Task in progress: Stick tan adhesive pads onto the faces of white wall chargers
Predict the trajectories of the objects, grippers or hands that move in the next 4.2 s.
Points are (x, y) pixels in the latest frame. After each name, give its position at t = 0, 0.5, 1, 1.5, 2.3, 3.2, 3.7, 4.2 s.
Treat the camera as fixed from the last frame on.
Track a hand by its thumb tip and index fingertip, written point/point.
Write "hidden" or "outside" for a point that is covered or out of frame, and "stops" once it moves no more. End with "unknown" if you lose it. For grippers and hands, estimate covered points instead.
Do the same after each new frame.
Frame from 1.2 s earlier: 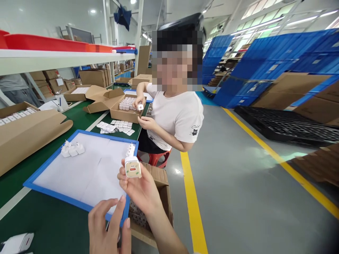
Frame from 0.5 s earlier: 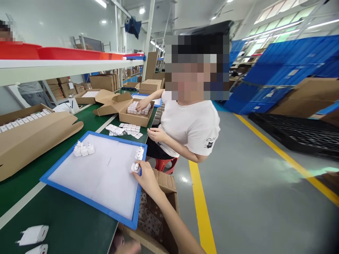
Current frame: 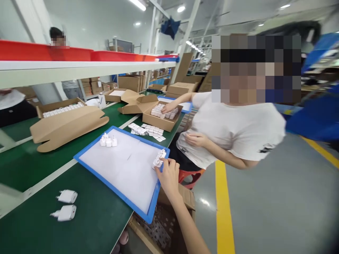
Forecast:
white wall charger: (66, 212) (66, 212) (68, 210) (66, 217) hidden (74, 200) stops
left hand: (127, 251)/(132, 223) outside outside unknown
right hand: (158, 166)/(160, 159) (92, 225)/(93, 214) (61, 228)/(67, 210) (39, 251)/(62, 220) unknown

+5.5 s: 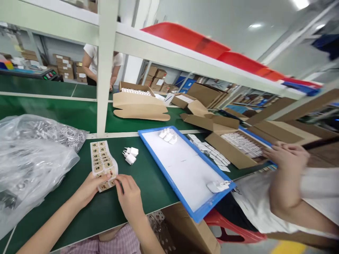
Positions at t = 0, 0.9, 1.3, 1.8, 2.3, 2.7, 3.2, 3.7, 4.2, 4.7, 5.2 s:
white wall charger: (130, 159) (130, 159) (130, 159) (124, 161) (133, 211) (131, 211) (132, 213) (134, 215) (135, 215) stops
tan adhesive pad: (112, 181) (143, 191) (157, 195) (171, 194) (165, 208) (146, 216) (135, 225) (135, 228) (135, 226) (136, 225) (135, 223)
left hand: (111, 172)/(111, 164) (112, 176)/(103, 163) (118, 167)/(122, 157) (135, 167)/(135, 160) (147, 221)/(150, 204) (140, 227)/(139, 204) (133, 248)/(137, 209) (131, 243)/(138, 209) (133, 238)/(139, 209) (133, 235)/(140, 209) (135, 235)/(139, 208)
right hand: (118, 180)/(113, 178) (121, 198)/(121, 201) (165, 193)/(162, 201) (182, 195)/(175, 200) (175, 209)/(170, 221) (156, 218)/(153, 231) (144, 229)/(143, 242) (144, 231)/(142, 242) (144, 229)/(143, 239) (145, 228)/(143, 239) (144, 225)/(143, 236)

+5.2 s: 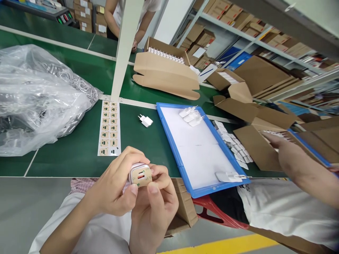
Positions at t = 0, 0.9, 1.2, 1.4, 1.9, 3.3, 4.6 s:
white wall charger: (138, 174) (139, 175) (139, 175) (139, 175) (139, 175) (129, 173) (127, 172)
tan adhesive pad: (141, 176) (141, 177) (141, 177) (141, 176) (140, 177) (130, 174) (128, 173)
left hand: (141, 184)/(149, 164) (144, 189)/(151, 166) (144, 189)/(151, 166) (143, 189)/(151, 166) (143, 190)/(152, 166) (115, 175)/(140, 171) (114, 166)/(141, 170)
right hand: (150, 179)/(146, 188) (150, 178)/(148, 189) (150, 178)/(146, 189) (149, 177)/(147, 187) (148, 176)/(147, 190) (129, 174)/(138, 161) (147, 161)/(142, 162)

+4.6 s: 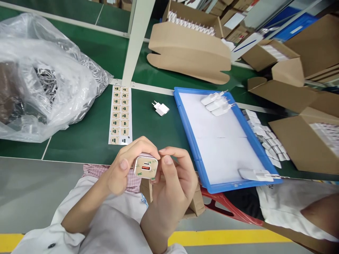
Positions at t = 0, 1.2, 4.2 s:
white wall charger: (146, 166) (145, 166) (260, 177)
right hand: (167, 154)/(160, 154) (158, 156)/(156, 154) (255, 166)/(257, 168)

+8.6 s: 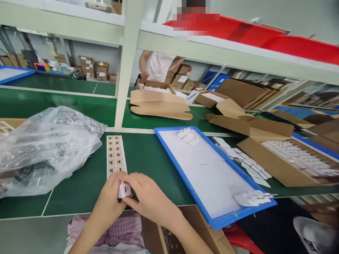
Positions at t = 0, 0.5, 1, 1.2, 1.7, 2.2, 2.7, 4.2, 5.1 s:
white wall charger: (124, 190) (114, 203) (89, 184) (100, 186) (116, 192) (116, 182) (115, 173) (131, 183) (132, 184)
sheet of tan adhesive pads: (116, 159) (116, 159) (116, 163) (119, 170) (120, 177) (121, 175) (124, 169) stops
tan adhesive pad: hidden hidden hidden hidden hidden (128, 209) (148, 191) (136, 195) (136, 195)
left hand: (122, 189)/(127, 176) (128, 197)/(125, 187) (100, 181)/(98, 179) (107, 187)/(106, 182) (117, 198)/(120, 191) (117, 185)/(120, 178) (124, 174)/(120, 168) (131, 198)/(141, 180) (133, 200)/(141, 183)
right hand: (128, 193)/(121, 180) (122, 211)/(122, 192) (116, 189)/(115, 179) (119, 199)/(118, 189) (129, 211)/(126, 209) (133, 214)/(126, 215) (152, 192)/(154, 200) (143, 193)/(144, 211) (143, 193)/(144, 211)

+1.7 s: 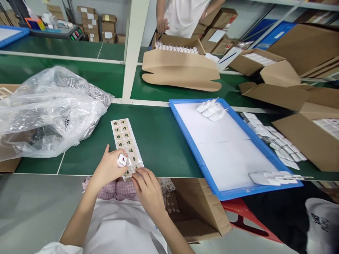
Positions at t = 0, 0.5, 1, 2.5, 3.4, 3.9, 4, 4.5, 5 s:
white wall charger: (122, 160) (122, 152) (121, 142) (138, 150) (140, 151) (142, 152) stops
sheet of tan adhesive pads: (127, 148) (128, 146) (131, 140) stops
tan adhesive pad: hidden (133, 175) (156, 161) (144, 163) stops
left hand: (123, 165)/(126, 160) (123, 155)/(127, 149) (130, 144)/(126, 138) (138, 166)/(150, 150) (140, 168)/(150, 152) (141, 169)/(151, 153) (141, 169)/(151, 153) (143, 167)/(152, 154) (148, 169)/(153, 154)
right hand: (135, 177)/(132, 175) (139, 180)/(132, 180) (160, 162)/(161, 170) (151, 163)/(151, 179) (151, 162)/(151, 179) (151, 162)/(152, 179) (151, 162)/(152, 179) (151, 163)/(152, 178) (151, 164)/(150, 176)

